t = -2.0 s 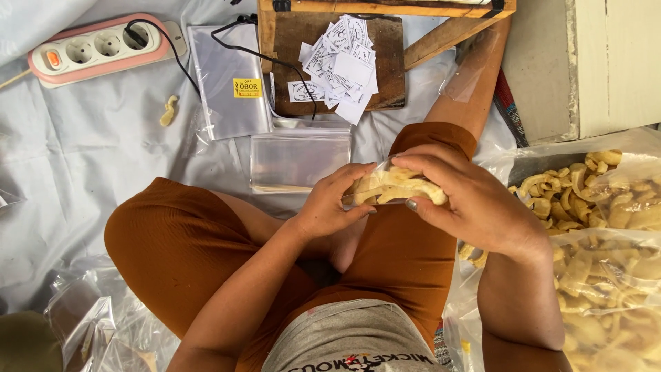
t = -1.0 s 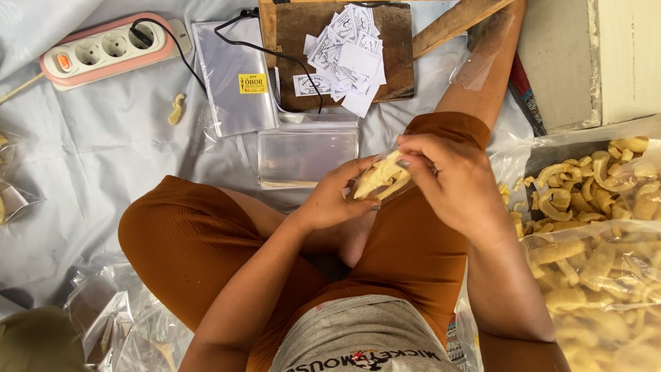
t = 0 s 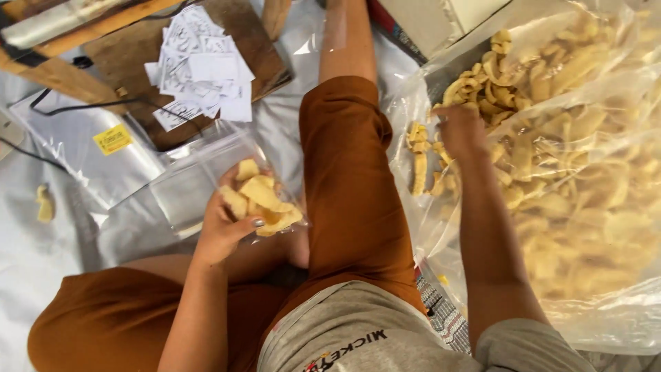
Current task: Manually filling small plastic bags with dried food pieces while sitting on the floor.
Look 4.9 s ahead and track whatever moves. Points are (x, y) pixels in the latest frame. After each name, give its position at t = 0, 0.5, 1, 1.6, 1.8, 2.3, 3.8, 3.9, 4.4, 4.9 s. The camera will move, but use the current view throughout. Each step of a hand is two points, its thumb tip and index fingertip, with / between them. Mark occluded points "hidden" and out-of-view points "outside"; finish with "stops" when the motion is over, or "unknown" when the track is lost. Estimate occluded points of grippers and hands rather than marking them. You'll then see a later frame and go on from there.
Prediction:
small clear plastic bag of crackers: (258, 200) (267, 202) (287, 190) (281, 188) (272, 190) (244, 173) (140, 181) (138, 180) (174, 177) (221, 190)
white printed paper label: hidden hidden hidden hidden hidden hidden hidden (199, 79) (243, 81) (243, 171)
small yellow cracker piece: (417, 136) (417, 134) (336, 124) (282, 177) (274, 177) (243, 156) hidden hidden hidden hidden
yellow cracker strip: hidden hidden hidden hidden (421, 131) (398, 286) (119, 163) (117, 163) hidden hidden
left hand: (267, 222)/(249, 159) (276, 224)/(258, 163) (291, 221)/(270, 168) (287, 220)/(270, 171) (286, 219)/(264, 170) (258, 196)/(227, 150) (162, 200)/(112, 167) (161, 200)/(111, 166) (199, 202)/(159, 156) (230, 212)/(199, 159)
right hand: (435, 126)/(428, 115) (414, 148)/(423, 141) (338, 139)/(339, 109) (430, 118)/(428, 114) (405, 135)/(417, 132) (375, 131)/(369, 109) (200, 80)/(195, 75) (198, 76)/(195, 74) (257, 71)/(253, 68) (251, 160)/(255, 167)

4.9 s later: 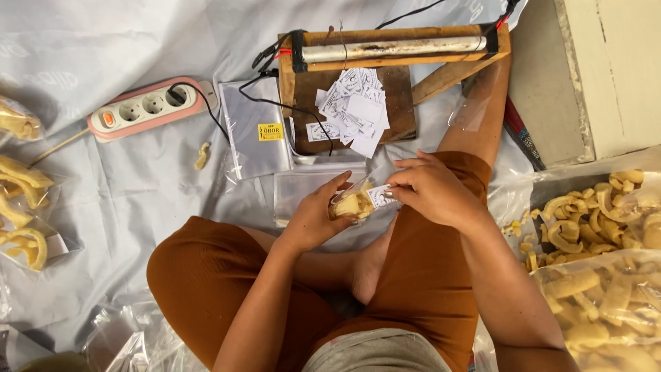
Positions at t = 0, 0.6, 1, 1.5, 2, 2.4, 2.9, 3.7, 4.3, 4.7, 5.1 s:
small clear plastic bag of crackers: (355, 203) (366, 206) (377, 214) (389, 221) (395, 206) (398, 154) (402, 107) (403, 103) (381, 168) (394, 192) (210, 193)
white printed paper label: (381, 195) (356, 222) hidden hidden hidden (403, 159) (406, 100) (406, 100) (379, 183) (392, 192) hidden
left hand: (354, 223)/(349, 172) (366, 238)/(359, 180) (363, 227)/(368, 210) (359, 222)/(359, 227) (378, 209)/(389, 201) (381, 130)/(372, 126) (369, 70)/(364, 73) (369, 69)/(363, 70) (346, 156)/(343, 159) (419, 205)/(388, 160) (179, 205)/(176, 185)
right hand: (392, 190)/(391, 196) (425, 173)/(410, 165) (401, 214)/(394, 213) (443, 218)/(437, 221) (416, 200)/(413, 190) (440, 124)/(442, 128) (441, 60)/(439, 69) (444, 58)/(441, 66) (458, 149)/(449, 158) (411, 212)/(403, 173) (419, 190)/(429, 160)

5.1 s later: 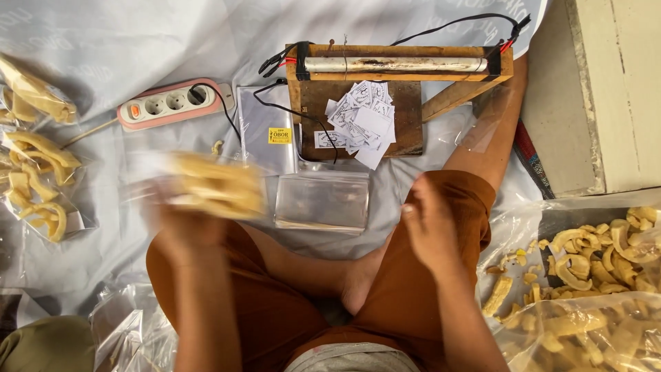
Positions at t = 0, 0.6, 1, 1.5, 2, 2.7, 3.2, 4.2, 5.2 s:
small clear plastic bag: hidden (325, 205) (356, 219) (350, 214) (367, 240) (366, 260) (365, 259) (352, 254) (353, 247)
pair of long yellow crackers: hidden hidden hidden hidden hidden (503, 280) (582, 295) (492, 225) (376, 205)
left hand: (175, 193)/(177, 175) (356, 222)/(341, 198) (365, 209)/(366, 221) (352, 213)/(351, 212) (359, 230)/(357, 230) (357, 230)/(357, 231) (355, 230)/(355, 230) (355, 235)/(355, 235) (349, 231)/(351, 232)
right hand: (406, 203)/(420, 175) (396, 217)/(405, 192) (380, 223)/(397, 183) (362, 220)/(358, 211) (390, 233)/(384, 231) (489, 281)/(515, 274) (544, 288)/(552, 282) (527, 214)/(531, 203) (387, 194)/(386, 174)

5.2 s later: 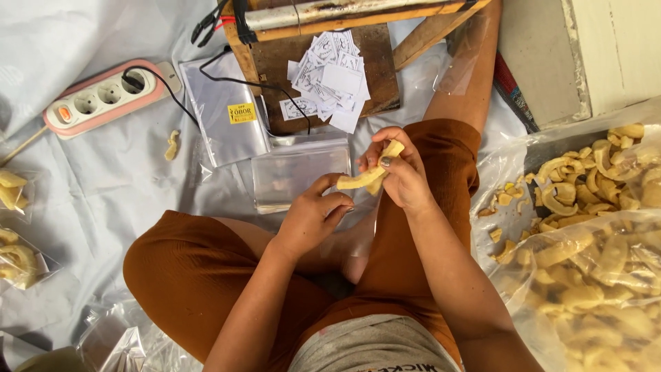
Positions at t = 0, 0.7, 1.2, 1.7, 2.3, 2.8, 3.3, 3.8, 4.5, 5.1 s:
small clear plastic bag: (353, 222) (352, 215) (358, 213) (364, 216) (352, 220) (352, 220) (354, 224) (346, 224) (339, 239) (336, 248)
pair of long yellow crackers: (371, 174) (361, 178) (359, 180) (369, 184) (355, 181) (358, 196) hidden hidden hidden hidden
long yellow cracker strip: hidden hidden hidden hidden (383, 183) (365, 180) (356, 184) (353, 198) (344, 221) (344, 230)
left hand: (346, 206)/(349, 207) (345, 203)/(346, 205) (348, 209)/(352, 208) (357, 212)/(359, 210) (349, 213)/(350, 213) (348, 214)/(353, 213) (349, 217)/(350, 213) (343, 198)/(341, 197) (336, 192)/(337, 191) (343, 200)/(344, 197)
right hand: (382, 160)/(377, 138) (352, 171)/(359, 149) (473, 143)/(467, 161) (527, 186)/(545, 179) (412, 168)/(409, 157) (381, 161)/(369, 161) (357, 162)/(352, 151) (337, 176)/(347, 164) (350, 184)/(345, 174) (356, 189)/(352, 188)

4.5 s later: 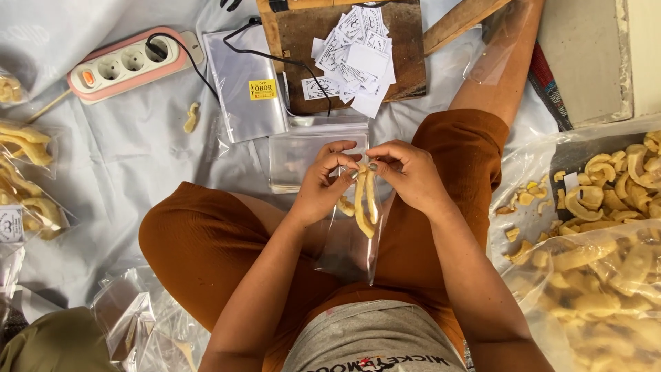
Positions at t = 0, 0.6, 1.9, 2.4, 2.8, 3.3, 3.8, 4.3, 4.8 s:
small clear plastic bag: (354, 219) (351, 227) (377, 207) (369, 208) (386, 178) (389, 196) (398, 186) (381, 190) (377, 208)
long yellow cracker strip: (362, 202) (361, 210) (370, 221) (372, 215) (390, 192) hidden hidden hidden hidden
curled yellow cracker: hidden hidden hidden hidden (577, 191) (442, 167) (435, 185) (414, 181) (401, 173)
left hand: (355, 171)/(356, 170) (362, 179)/(364, 176) (378, 223)/(381, 173) (353, 228)/(365, 184) (376, 200)/(382, 167) (375, 211)/(384, 185) (379, 214)/(387, 172) (373, 198)/(376, 167) (367, 193)/(371, 155)
right hand: (370, 164)/(366, 153) (376, 169)/(372, 168) (405, 185)/(396, 182) (571, 179)/(563, 184) (586, 182)/(586, 180) (461, 149)/(457, 132) (446, 167)/(430, 156) (414, 156)/(407, 152) (368, 200)/(381, 152)

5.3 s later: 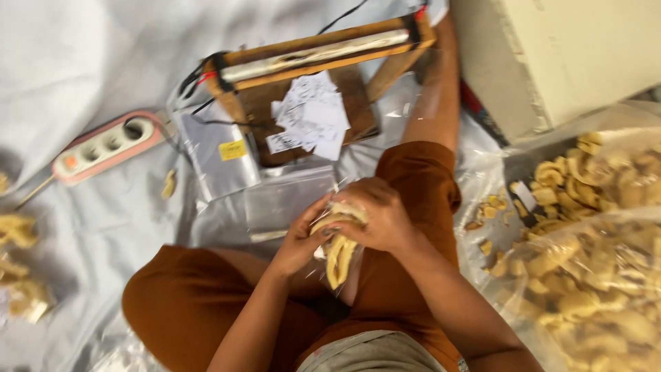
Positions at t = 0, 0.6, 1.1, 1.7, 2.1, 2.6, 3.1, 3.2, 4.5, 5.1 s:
small clear plastic bag: (339, 243) (333, 237) (327, 229) (323, 222) (326, 222) (328, 222) (312, 198) (313, 199) (315, 220) (334, 227)
white printed paper label: hidden hidden hidden (313, 103) (319, 105) (324, 106) (333, 126) (316, 156) (320, 218) hidden
curled yellow cracker: (347, 211) (336, 221) (330, 218) (326, 212) (329, 210) (333, 208) (312, 180) (314, 183) hidden (334, 226)
left hand: (327, 229)/(324, 192) (330, 252)/(336, 208) (318, 246)/(331, 208) (316, 239)/(328, 203) (319, 238)/(330, 203) (324, 238)/(329, 197) (318, 206)/(303, 173) (322, 210)/(306, 175) (326, 238)/(305, 189) (311, 237)/(312, 229)
right hand: (330, 224)/(333, 200) (366, 124)/(362, 152) (309, 121)/(308, 113) (317, 115)/(309, 99) (327, 105)/(324, 93) (333, 105)/(335, 93) (341, 124)/(341, 121) (330, 147)/(314, 149) (333, 205)/(314, 209) (364, 214)/(358, 215)

